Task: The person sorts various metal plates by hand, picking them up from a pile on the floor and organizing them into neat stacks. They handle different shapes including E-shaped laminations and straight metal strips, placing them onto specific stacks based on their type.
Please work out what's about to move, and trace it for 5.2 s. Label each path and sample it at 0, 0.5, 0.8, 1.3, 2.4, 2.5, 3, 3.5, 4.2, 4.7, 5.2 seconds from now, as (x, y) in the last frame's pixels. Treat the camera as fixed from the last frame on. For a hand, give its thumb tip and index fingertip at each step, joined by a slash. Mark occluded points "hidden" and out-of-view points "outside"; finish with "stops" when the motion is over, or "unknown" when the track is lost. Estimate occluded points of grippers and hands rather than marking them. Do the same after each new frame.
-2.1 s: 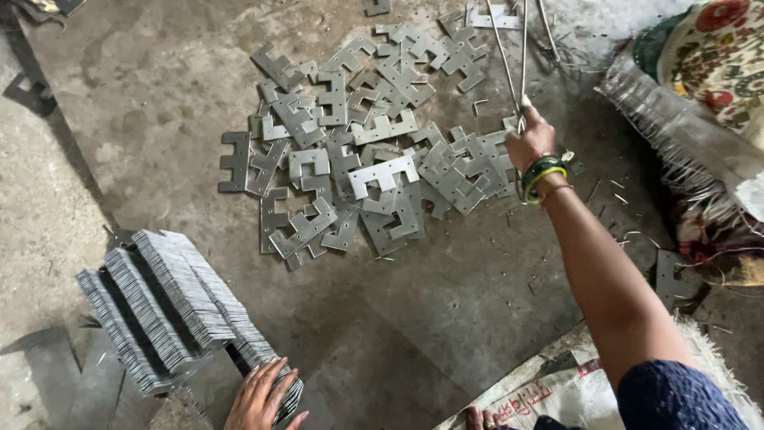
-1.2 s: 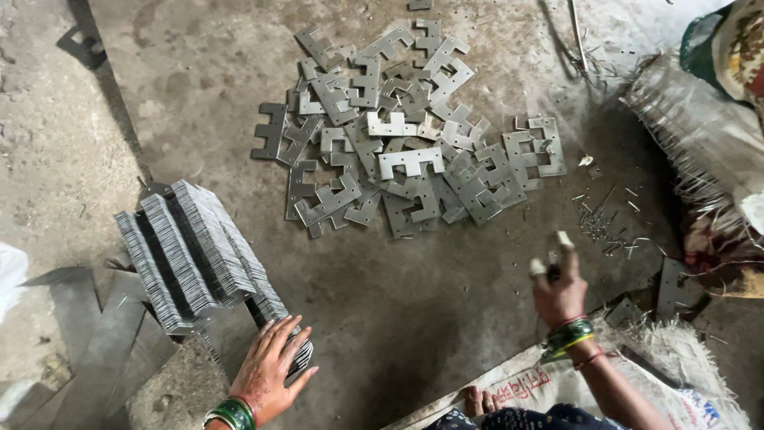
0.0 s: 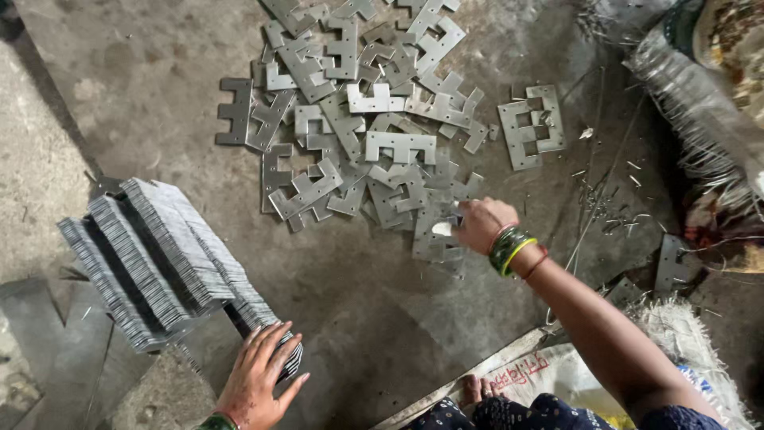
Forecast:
bunch of E-shaped metal plates: hidden hidden hidden hidden (374, 356) (373, 360) (377, 361) (374, 367) (350, 360) (376, 355) (369, 360)
shiny E-shaped metal plate: (401, 146) (393, 141) (387, 169) hidden hidden hidden hidden hidden hidden hidden hidden
left hand: (303, 375)/(296, 334) (296, 374)/(288, 333) (293, 379)/(283, 338) (295, 401)/(282, 356) (334, 334)/(364, 323) (332, 338)/(362, 323) (336, 341)/(368, 325) (335, 342)/(367, 332) (325, 341)/(349, 333) (352, 336)/(373, 326) (342, 340)/(366, 326)
right hand: (445, 230)/(460, 210) (372, 166)/(374, 122) (383, 191)/(391, 150) (436, 295)/(443, 264) (430, 326)/(411, 302) (433, 323)/(410, 299) (424, 310)/(416, 287) (424, 294)/(412, 277) (415, 304)/(405, 290) (473, 271)/(446, 251) (469, 293)/(465, 260)

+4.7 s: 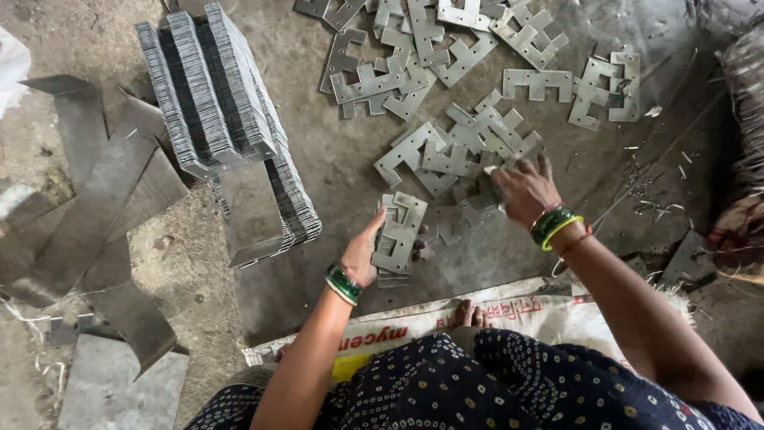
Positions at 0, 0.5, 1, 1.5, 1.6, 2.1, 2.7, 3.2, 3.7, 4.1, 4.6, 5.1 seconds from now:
bunch of E-shaped metal plates: (399, 235) (393, 236) (387, 241) (392, 244) (395, 245) (397, 243) (386, 230) (376, 226) (379, 224) (369, 222) (376, 232) (383, 235)
left hand: (383, 209)/(403, 211) (375, 209)/(398, 207) (356, 216)/(380, 209) (354, 206)/(387, 209) (360, 208)/(394, 212) (373, 215)/(396, 213) (366, 213)/(382, 204) (336, 200)/(378, 200) (334, 196)/(361, 191) (325, 200)/(370, 195) (324, 207)/(372, 200) (341, 212)/(377, 209)
right hand: (510, 191)/(491, 166) (501, 209)/(506, 179) (440, 222)/(424, 193) (451, 240)/(435, 229) (463, 235)/(432, 220) (448, 222)/(451, 193) (443, 197)/(433, 169) (423, 157)/(400, 127) (423, 181)/(426, 153) (404, 189)/(412, 170) (448, 151)/(423, 127) (451, 166)/(436, 135)

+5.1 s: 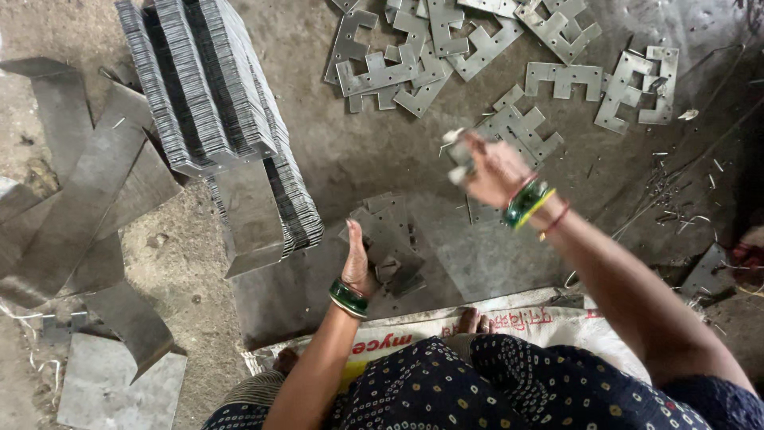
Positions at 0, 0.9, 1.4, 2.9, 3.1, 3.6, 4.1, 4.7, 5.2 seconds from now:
bunch of E-shaped metal plates: (390, 245) (407, 253) (407, 250) (409, 257) (407, 262) (393, 263) (405, 265) (412, 264) (424, 261)
left hand: (347, 221)/(385, 216) (365, 218)/(414, 217) (370, 220)/(405, 219) (356, 223)/(410, 229) (352, 222)/(414, 230) (330, 227)/(403, 230) (345, 222)/(416, 229) (351, 221)/(425, 229) (368, 222)/(425, 229)
right hand: (468, 177)/(453, 142) (507, 197)/(488, 183) (522, 227)/(509, 201) (510, 182)/(526, 154) (529, 161)/(542, 148) (451, 192)/(460, 178) (611, 201)/(622, 193) (629, 212)/(650, 204) (469, 302)/(488, 260)

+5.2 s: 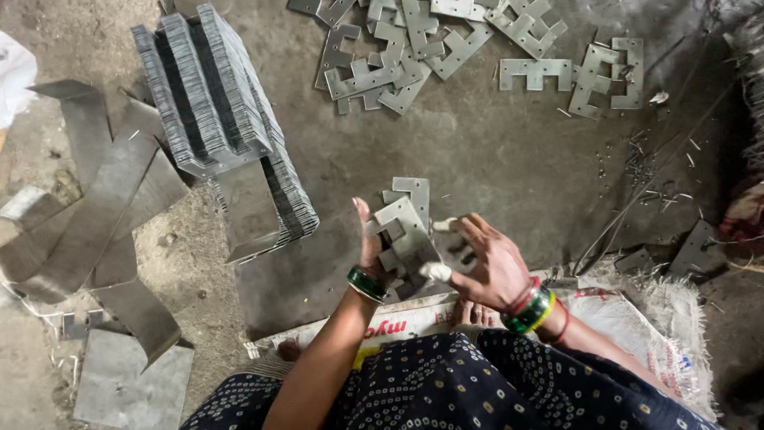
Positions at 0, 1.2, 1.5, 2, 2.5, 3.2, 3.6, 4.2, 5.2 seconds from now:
long bent wire tongs: (635, 177) (635, 177) (635, 177) (635, 177) (635, 177) (635, 177) (635, 177) hidden (601, 173)
bunch of E-shaped metal plates: (406, 239) (419, 231) (435, 228) (432, 226) (452, 219) (357, 191) (239, 173) hidden hidden
left hand: (352, 204)/(405, 209) (381, 196)/(395, 208) (397, 212)/(408, 195) (389, 211)/(397, 201) (446, 241)/(433, 209) (347, 216)/(340, 181) (241, 200)/(223, 160) (245, 190)/(225, 131) (253, 182)/(241, 124)
right hand: (441, 265)/(456, 224) (446, 240)/(445, 209) (452, 237)/(455, 194) (460, 242)/(464, 193) (455, 236)/(472, 186) (453, 240)/(469, 201) (454, 241)/(467, 209) (596, 218)/(657, 200) (574, 237)/(593, 214)

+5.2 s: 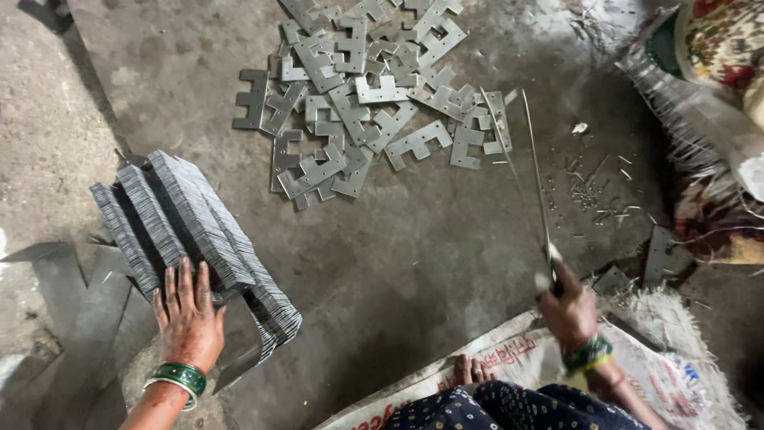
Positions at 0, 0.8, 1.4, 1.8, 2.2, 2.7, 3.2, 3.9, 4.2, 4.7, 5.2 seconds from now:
long bent wire tongs: (543, 221) outside (452, 104) (469, 183) (378, 104) (395, 182) (337, 210) (449, 226) (396, 181) (504, 214) (413, 97)
dark E-shaped metal plate: (253, 99) (253, 99) (253, 99) (253, 99) (253, 99) (253, 99) (258, 141) hidden hidden hidden hidden
left hand: (224, 310)/(200, 262) (223, 295)/(198, 250) (219, 295)/(196, 252) (216, 310)/(190, 265) (208, 312)/(184, 267) stops
right hand: (540, 284)/(550, 257) (414, 17)/outside (464, 168)/(471, 142) (480, 247)/(495, 231) (395, 133)/(403, 109) (447, 227)/(445, 201) (388, 233)/(377, 210) (519, 242)/(501, 225) (439, 205)/(433, 182) (548, 236)/(540, 209) (440, 132)/(441, 110)

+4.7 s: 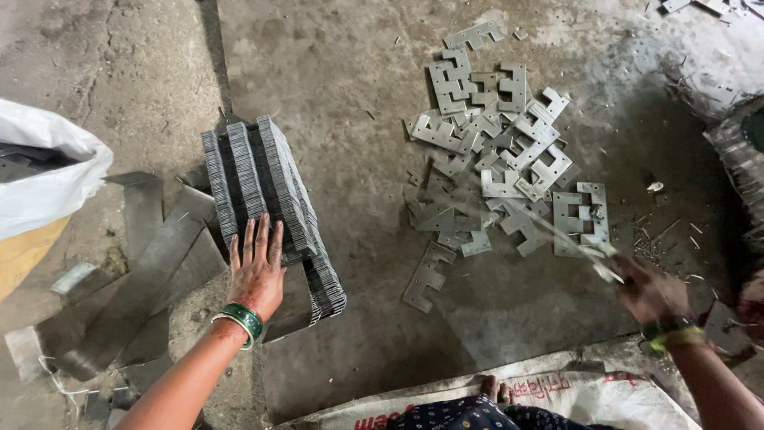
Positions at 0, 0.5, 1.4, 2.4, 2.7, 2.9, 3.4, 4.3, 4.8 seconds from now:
long bent wire tongs: (579, 245) (525, 116) (670, 238) (686, 233) stops
grey E-shaped metal plate: (596, 214) (596, 214) (596, 214) (625, 228) (607, 239) (563, 225) hidden hidden hidden
small bunch of E-shaped plates: hidden hidden (387, 217) (388, 230) (386, 233) (441, 246) (461, 270) (478, 293) (464, 292)
left hand: (283, 270)/(278, 222) (284, 266)/(279, 220) (365, 282)/(361, 246) (383, 247)/(387, 229) (382, 237)/(366, 225) (431, 249)/(425, 234) (468, 268)/(461, 255) (470, 266)/(480, 268) (455, 261)/(464, 267)
right hand: (611, 279)/(608, 252) (530, 156)/(534, 137) (633, 301)/(668, 286) (633, 237)/(640, 228) (627, 240)/(638, 229) (589, 246)/(589, 226) (540, 244)/(558, 223) (575, 250)/(589, 238) (558, 251)/(551, 228)

